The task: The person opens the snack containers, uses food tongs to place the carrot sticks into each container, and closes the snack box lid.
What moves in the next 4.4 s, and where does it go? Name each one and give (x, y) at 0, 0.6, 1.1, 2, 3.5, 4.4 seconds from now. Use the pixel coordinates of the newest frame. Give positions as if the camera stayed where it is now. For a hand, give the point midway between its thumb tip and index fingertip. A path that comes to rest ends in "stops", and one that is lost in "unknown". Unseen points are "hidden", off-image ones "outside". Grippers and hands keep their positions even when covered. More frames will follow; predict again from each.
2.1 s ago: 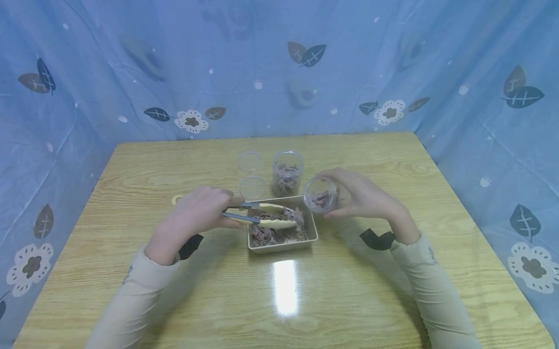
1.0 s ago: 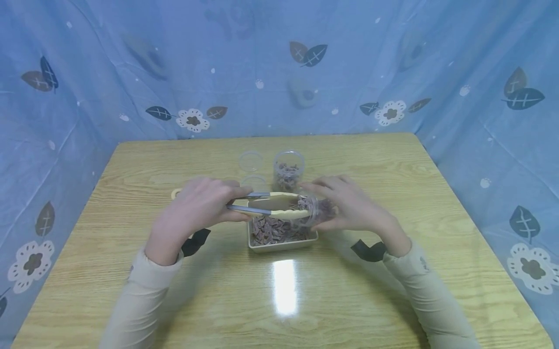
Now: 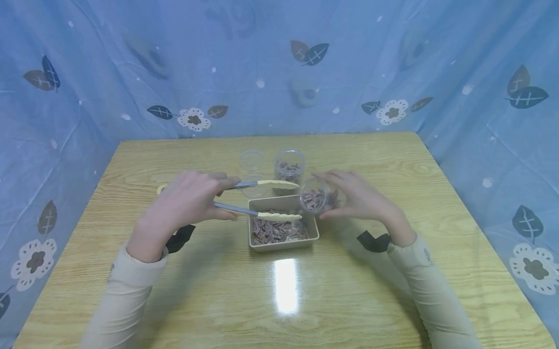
metal tongs with yellow tips: (232, 197) (227, 202) (237, 207) (252, 213) (227, 202) (254, 195)
bunch of purple carrot sticks: hidden hidden hidden (283, 226) (288, 204) (313, 201)
left hand: (238, 204) (233, 209) (234, 220) (245, 225) (232, 214) (256, 210)
right hand: (320, 197) (321, 195) (320, 197) (318, 198) (323, 196) (308, 207)

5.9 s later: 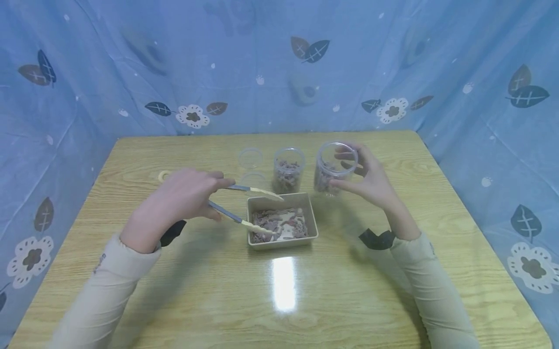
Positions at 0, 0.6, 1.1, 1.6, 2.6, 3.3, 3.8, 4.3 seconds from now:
metal tongs with yellow tips: (224, 199) (264, 180) (282, 184) (280, 184) (270, 185) (253, 183) (242, 189) (233, 193)
clear plastic snack jar: (334, 170) (334, 169) (333, 169) (330, 172) (325, 174) (333, 171) (330, 181) (324, 190)
bunch of purple carrot sticks: hidden hidden hidden hidden (271, 230) (273, 228) (280, 221) (285, 214)
left hand: (226, 206) (271, 168) (292, 173) (289, 178) (272, 185) (254, 186) (241, 193) (235, 196)
right hand: (339, 165) (338, 164) (336, 164) (333, 166) (328, 169) (334, 167) (329, 180) (320, 190)

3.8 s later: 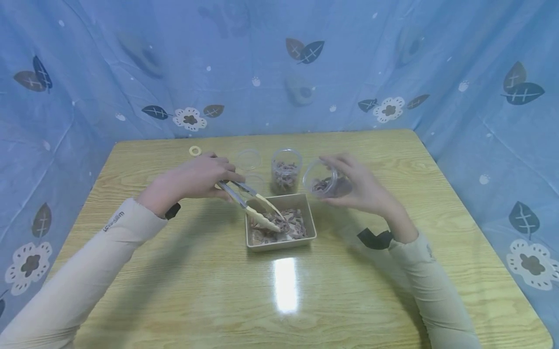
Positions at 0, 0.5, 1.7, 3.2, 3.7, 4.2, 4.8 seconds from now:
metal tongs with yellow tips: (238, 191) (230, 195) (250, 186) (256, 179) (270, 185) (273, 185) (264, 184)
clear plastic snack jar: (327, 181) (321, 191) (315, 202) (327, 185) stops
bunch of purple carrot sticks: (277, 222) (282, 216) (303, 201) hidden hidden hidden hidden
left hand: (238, 194) (231, 198) (252, 189) (255, 179) (280, 173) (281, 175) (262, 185)
right hand: (325, 180) (317, 191) (308, 200) (326, 186) stops

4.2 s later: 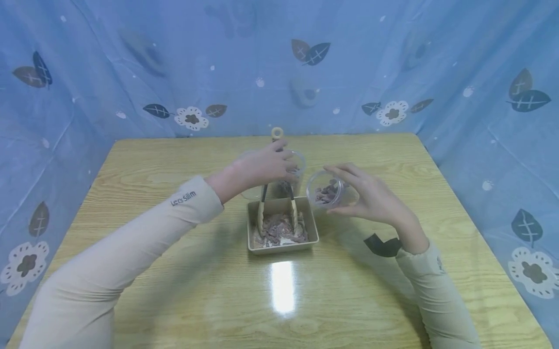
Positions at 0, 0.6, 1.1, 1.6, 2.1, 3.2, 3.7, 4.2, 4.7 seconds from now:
metal tongs with yellow tips: (277, 187) (267, 186) (261, 190) (252, 189) (244, 192) (248, 191) (260, 192) (242, 189) (237, 189)
clear plastic snack jar: (329, 190) (329, 191) (329, 191) (329, 191) (327, 195) (318, 206) (314, 205) (322, 197) (321, 198)
bunch of purple carrot sticks: (278, 228) (271, 225) (276, 228) (280, 225) (286, 219) (304, 203) (312, 203) hidden hidden
left hand: (285, 177) (265, 187) (262, 193) (255, 193) (246, 195) (248, 194) (265, 194) (243, 191) (236, 192)
right hand: (331, 191) (331, 191) (331, 191) (330, 192) (325, 194) (314, 202) (310, 203) (318, 197) (319, 197)

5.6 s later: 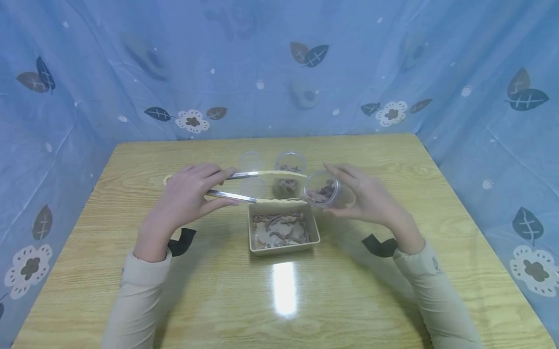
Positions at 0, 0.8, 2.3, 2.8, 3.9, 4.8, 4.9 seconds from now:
metal tongs with yellow tips: (235, 186) (235, 188) (241, 194) (257, 193) (278, 201) (270, 203) (270, 202)
clear plastic snack jar: (328, 191) (326, 192) (341, 165) (339, 166) stops
left hand: (237, 189) (235, 191) (242, 198) (257, 194) (281, 196) (273, 200) (272, 200)
right hand: (328, 190) (327, 191) (354, 154) (350, 157) (346, 159) stops

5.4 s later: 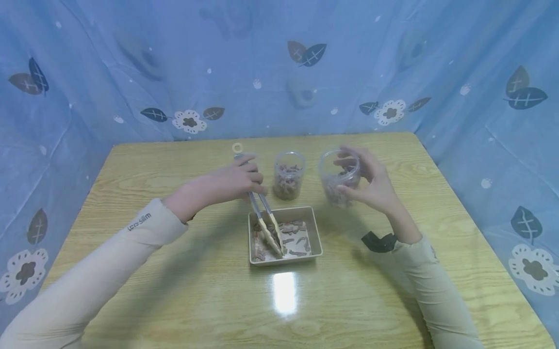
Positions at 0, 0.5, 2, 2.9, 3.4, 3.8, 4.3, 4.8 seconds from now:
metal tongs with yellow tips: (259, 202) (246, 200) (236, 192) (268, 196) (268, 198) (263, 197) (250, 196) (229, 197)
clear plastic snack jar: (339, 176) (331, 191) (329, 202) (334, 197) (332, 198) (332, 198) (332, 198) (328, 201)
left hand: (257, 202) (244, 200) (234, 194) (270, 186) (269, 185) (265, 188) (249, 196) (227, 198)
right hand: (343, 169) (328, 192) (325, 201) (330, 196) (329, 199) (330, 199) (329, 199) (325, 201)

